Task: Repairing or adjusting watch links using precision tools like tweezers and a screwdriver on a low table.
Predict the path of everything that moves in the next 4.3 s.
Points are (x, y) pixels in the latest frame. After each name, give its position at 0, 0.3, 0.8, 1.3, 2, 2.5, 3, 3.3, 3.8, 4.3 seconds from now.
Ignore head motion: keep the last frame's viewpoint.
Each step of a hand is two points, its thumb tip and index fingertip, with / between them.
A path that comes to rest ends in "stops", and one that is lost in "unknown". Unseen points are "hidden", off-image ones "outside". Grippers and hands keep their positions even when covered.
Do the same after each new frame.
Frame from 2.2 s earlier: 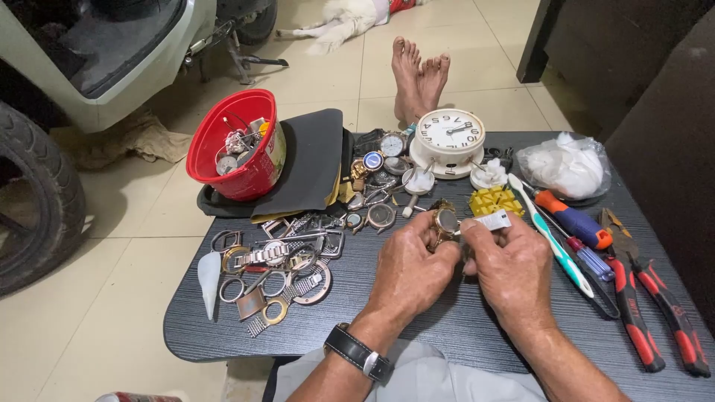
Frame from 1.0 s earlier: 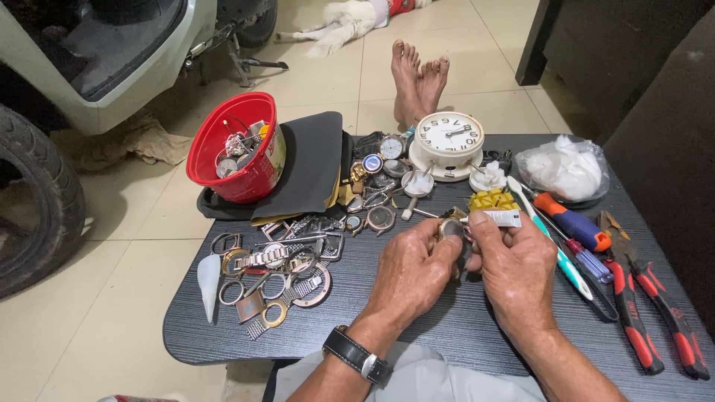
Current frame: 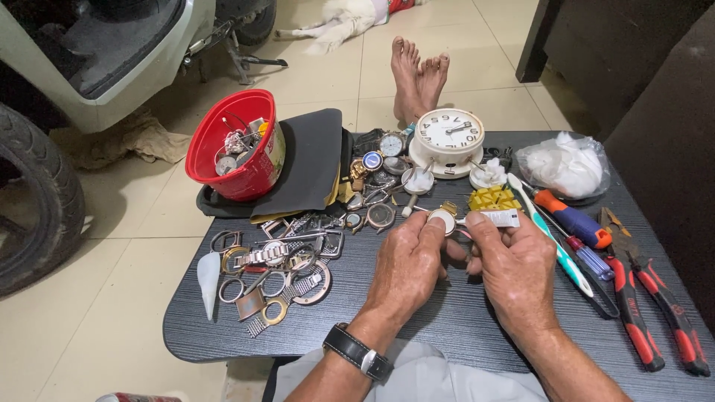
left hand: (435, 222)/(451, 233) (435, 222)/(450, 235) (431, 221)/(451, 226) (435, 222)/(453, 232) (432, 221)/(452, 227) (433, 220)/(450, 226) (433, 222)/(451, 228) (433, 221)/(451, 232) (435, 220)/(446, 222) (439, 223)/(438, 225)
right hand: (472, 221)/(472, 226) (470, 224)/(470, 229) (479, 223)/(475, 213) (460, 233)/(459, 231) (458, 231)/(464, 233) (479, 220)/(470, 228) (471, 224)/(473, 232) (472, 223)/(472, 233) (470, 223)/(469, 230) (463, 225)/(460, 235)

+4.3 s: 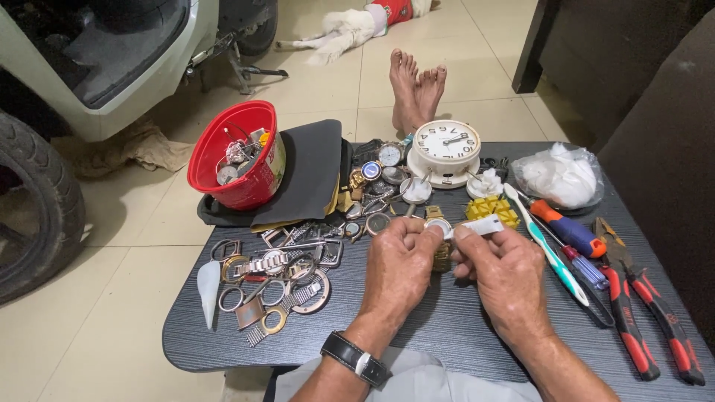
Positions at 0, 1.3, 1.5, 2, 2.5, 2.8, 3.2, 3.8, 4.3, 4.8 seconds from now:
gold wristwatch: (438, 231) (431, 229) (431, 231) (430, 231) (432, 233) (433, 233) (436, 237) (441, 243) (441, 239) (449, 244)
left hand: (436, 233)/(435, 235) (431, 230)/(427, 229) (431, 230)/(428, 232) (429, 228)/(430, 234) (429, 230)/(434, 238) (429, 230)/(437, 247) (429, 231)/(437, 228) (452, 255)/(438, 232) (451, 249)/(436, 228) (457, 258)/(456, 245)

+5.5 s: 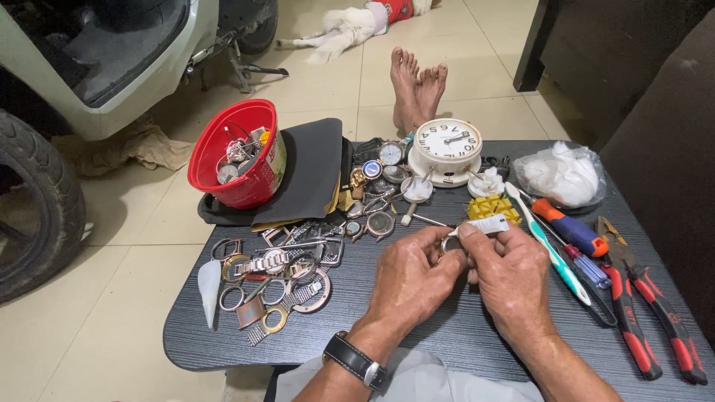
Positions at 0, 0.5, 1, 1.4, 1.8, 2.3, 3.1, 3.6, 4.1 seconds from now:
left hand: (455, 256)/(455, 240) (456, 258)/(455, 240) (457, 261)/(459, 241) (454, 260)/(457, 241) (452, 259)/(456, 239) (454, 260)/(457, 240) (449, 262)/(449, 233) stops

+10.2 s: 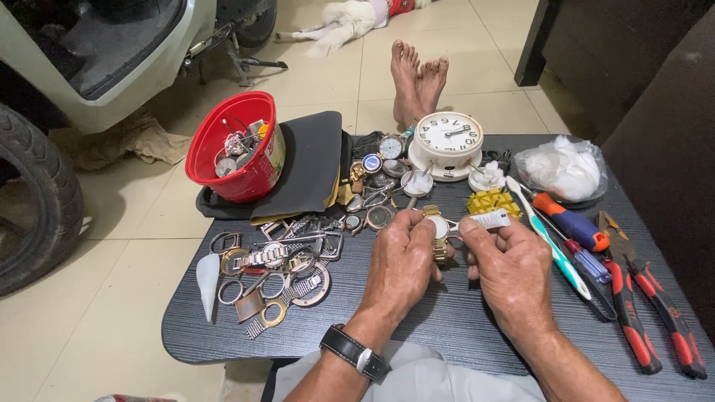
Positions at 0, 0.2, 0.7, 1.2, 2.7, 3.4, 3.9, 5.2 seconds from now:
gold wristwatch: (437, 228) (435, 226) (440, 230) (436, 223) (450, 227) stops
small white glue tube: (487, 220) (483, 222) (487, 219) (478, 222) (501, 212) (495, 214) (492, 215) (499, 215)
left hand: (428, 225)/(437, 223) (428, 223)/(433, 222) (432, 228)/(436, 226) (429, 223)/(427, 219) (448, 239)/(451, 225) (452, 241)/(450, 222) (452, 243)/(451, 224) (453, 244)/(457, 225)
right hand: (465, 228)/(464, 237) (463, 228)/(463, 240) (465, 225)/(465, 236) (457, 232)/(460, 245) (481, 215)/(482, 235) (475, 218)/(475, 234) (470, 221)/(470, 237) (480, 217)/(475, 223)

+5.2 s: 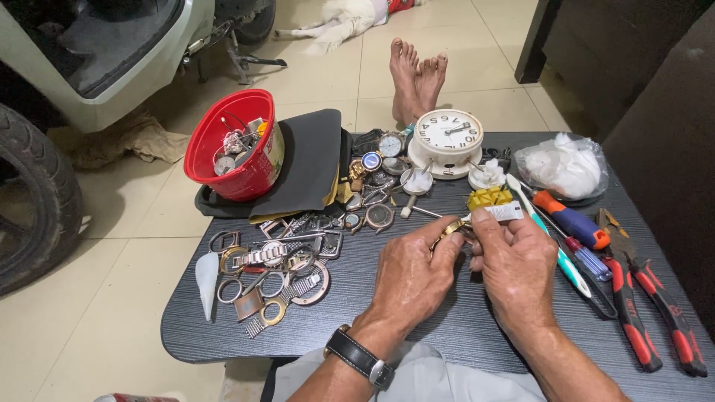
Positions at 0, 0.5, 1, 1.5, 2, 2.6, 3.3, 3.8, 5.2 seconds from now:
gold wristwatch: (450, 229) (447, 232) (450, 232) (443, 235) (432, 217) (434, 219) (443, 227) (452, 232) (415, 182)
small white glue tube: (498, 213) (494, 213) (499, 214) (530, 212) (541, 219) (517, 232) hidden hidden hidden
left hand: (452, 242)/(456, 223) (453, 242)/(452, 222) (455, 243)/(456, 227) (459, 238)/(455, 220) (433, 230)/(423, 197) (435, 235)/(432, 205) (436, 235)/(438, 216) (435, 241)/(442, 224) (392, 208)/(392, 205)
right hand: (479, 215)/(474, 221) (473, 219)/(472, 226) (479, 220)/(477, 220) (509, 216)/(518, 209) (531, 215)/(549, 208) (518, 240)/(510, 234) (486, 243)/(491, 239) (480, 242)/(488, 236) (418, 182)/(420, 194)

